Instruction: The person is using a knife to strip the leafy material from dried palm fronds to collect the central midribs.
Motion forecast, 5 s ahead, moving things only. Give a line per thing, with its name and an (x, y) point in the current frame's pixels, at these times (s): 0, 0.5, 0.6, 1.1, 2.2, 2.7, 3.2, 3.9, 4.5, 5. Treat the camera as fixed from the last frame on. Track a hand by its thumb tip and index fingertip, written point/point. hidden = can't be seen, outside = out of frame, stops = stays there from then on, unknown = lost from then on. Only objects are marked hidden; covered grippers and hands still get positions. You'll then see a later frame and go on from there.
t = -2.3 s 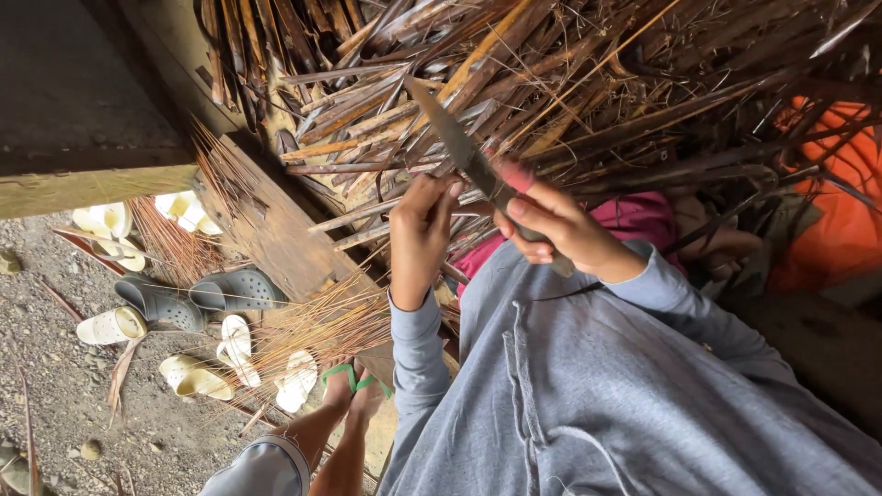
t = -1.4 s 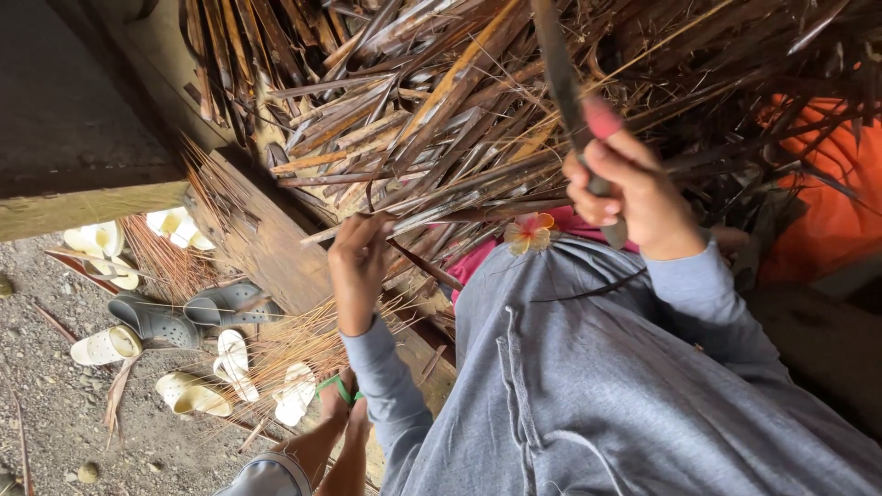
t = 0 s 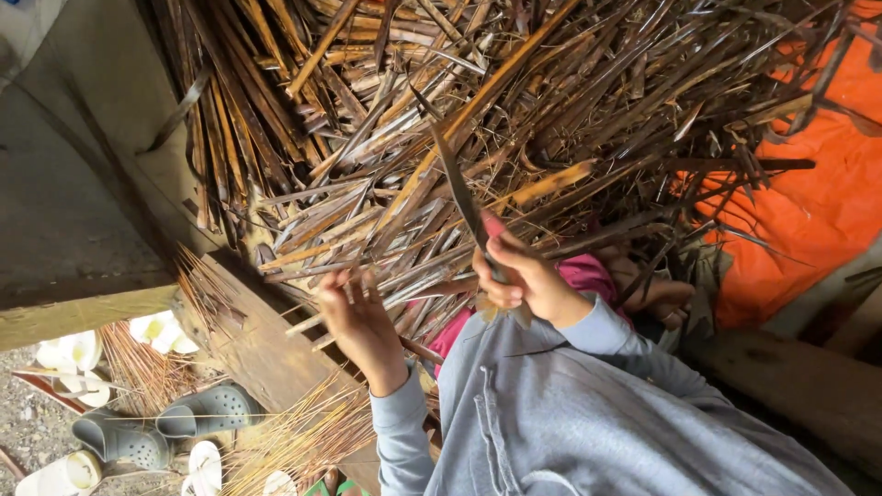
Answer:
knife: (471, 220) (472, 221) (466, 224) (488, 198) (530, 158) (517, 163) (473, 229) (712, 96) (480, 202) (485, 202)
dried palm leaflet midrib: (462, 220) (501, 204) (507, 205) (508, 195) (502, 200) (485, 220) (521, 188) (534, 164) (506, 186) (496, 184)
left hand: (325, 292)/(336, 283) (440, 246)/(439, 226) (450, 240)/(454, 244) (462, 251)/(473, 247) (451, 271)/(463, 272) (437, 262)/(450, 265) (478, 242)/(487, 256) (389, 289)/(403, 267) (450, 257)/(462, 256) (448, 264)/(462, 266)
right hand: (489, 240)/(468, 213) (492, 247)/(476, 212) (493, 254)/(475, 215) (510, 242)/(496, 201) (543, 185)/(528, 147) (546, 195)/(537, 205) (502, 257)/(481, 222) (680, 101)/(709, 68) (514, 235)/(492, 196) (527, 238)/(513, 181)

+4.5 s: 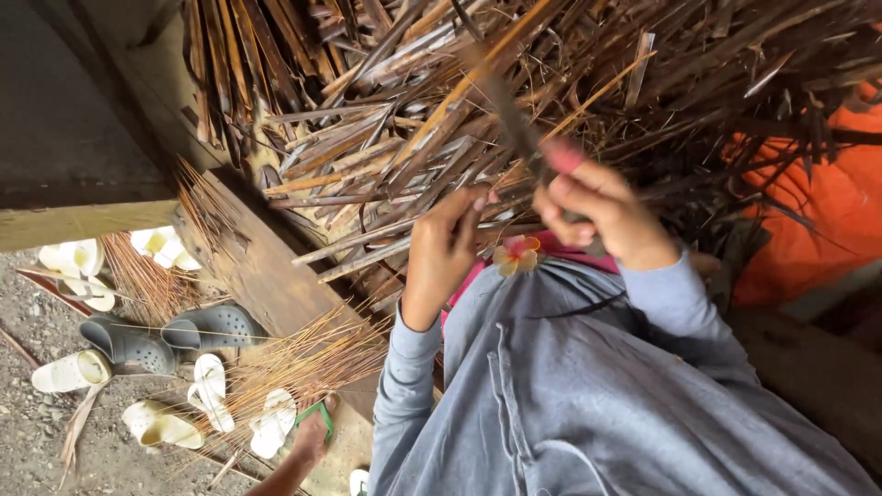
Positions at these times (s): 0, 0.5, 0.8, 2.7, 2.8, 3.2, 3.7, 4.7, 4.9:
knife: (526, 141) (534, 141) (544, 130) hidden (678, 124) (620, 40) (571, 84) (477, 198) (491, 208)
dried palm leaflet midrib: (565, 124) (553, 121) (566, 130) (283, 356) (292, 354) hidden hidden hidden hidden
long brown dried palm leaflet: hidden hidden hidden hidden hidden hidden outside (711, 32) (764, 107)
left hand: (485, 202)/(499, 202) (481, 210)/(495, 213) (485, 209)/(496, 213) (292, 327)/(299, 319) (298, 334)/(307, 328) (294, 157)/(292, 137) (338, 17)/outside (490, 208)/(500, 217) (497, 212)/(511, 213)
right hand: (560, 184)/(541, 136) (577, 190)/(571, 119) (574, 178)/(562, 124) unknown

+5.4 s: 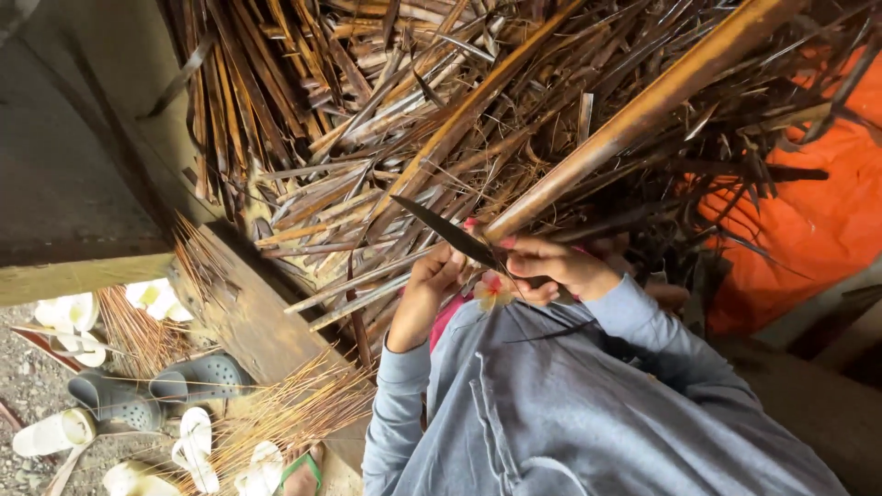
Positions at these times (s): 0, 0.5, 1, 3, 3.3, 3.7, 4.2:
knife: (469, 245) (485, 243) (476, 211) (736, 199) (573, 168) (448, 227) (563, 142)
long brown dried palm leaflet: (634, 121) (556, 127) (521, 113) (510, 164) (519, 153) (515, 147) (521, 166)
left hand: (463, 252)/(467, 269) (476, 262)/(494, 267) (462, 265)/(455, 265) (353, 274)/(360, 252) (461, 230)/(463, 217) (447, 250)/(447, 238) (408, 276)/(414, 264)
right hand: (512, 265)/(483, 251) (523, 262)/(490, 245) (499, 232)/(481, 224) (784, 144)/(764, 131) (582, 205)/(559, 193) (483, 262)/(462, 224) (572, 177)/(561, 127)

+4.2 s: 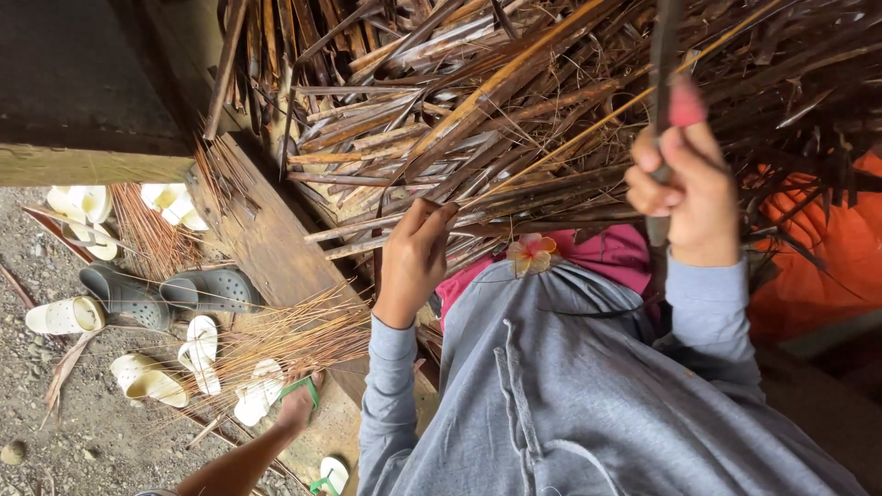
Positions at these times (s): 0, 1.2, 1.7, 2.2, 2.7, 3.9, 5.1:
knife: (663, 96) (659, 106) (536, 164) (517, 158) (644, 107) (568, 144) (627, 127)
long brown dried palm leaflet: (606, 117) (580, 138) (570, 119) (577, 112) (563, 130) (606, 124) (575, 144)
left hand: (450, 221)/(458, 209) (462, 227)/(456, 242) (451, 226)/(448, 235) (446, 230)/(441, 236) (400, 248)/(395, 258) (474, 211)/(472, 211) (431, 232)/(434, 231)
right hand: (663, 140)/(664, 78) (667, 137)/(660, 75) (561, 200)/(543, 184) (547, 202)/(525, 157) (650, 141)/(651, 73) (590, 194)/(578, 139) (641, 166)/(640, 98)

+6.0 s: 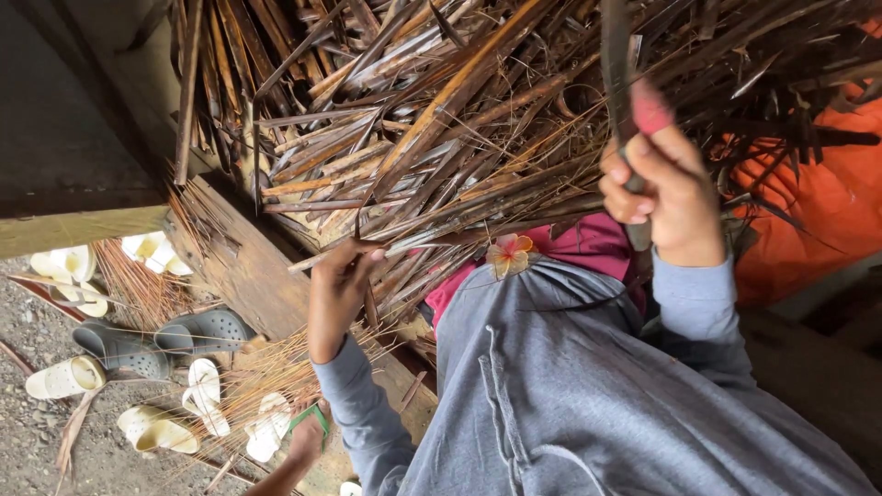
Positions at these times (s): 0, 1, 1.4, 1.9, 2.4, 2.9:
knife: (622, 110) (514, 147) (697, 80) outside (473, 210) (525, 159)
long brown dried palm leaflet: (551, 152) (549, 156) (505, 178) (490, 137) (173, 274) (520, 165)
left hand: (380, 258)/(381, 254) (375, 261)/(382, 257) (288, 284)/(295, 275) (180, 254)/(198, 251) (183, 278)/(240, 268) (370, 232)/(394, 224)
right hand: (635, 150)/(629, 76) (544, 194)/(525, 144) (697, 130)/(692, 70) (869, 89)/(856, 93) (502, 236)/(457, 190) (539, 180)/(527, 177)

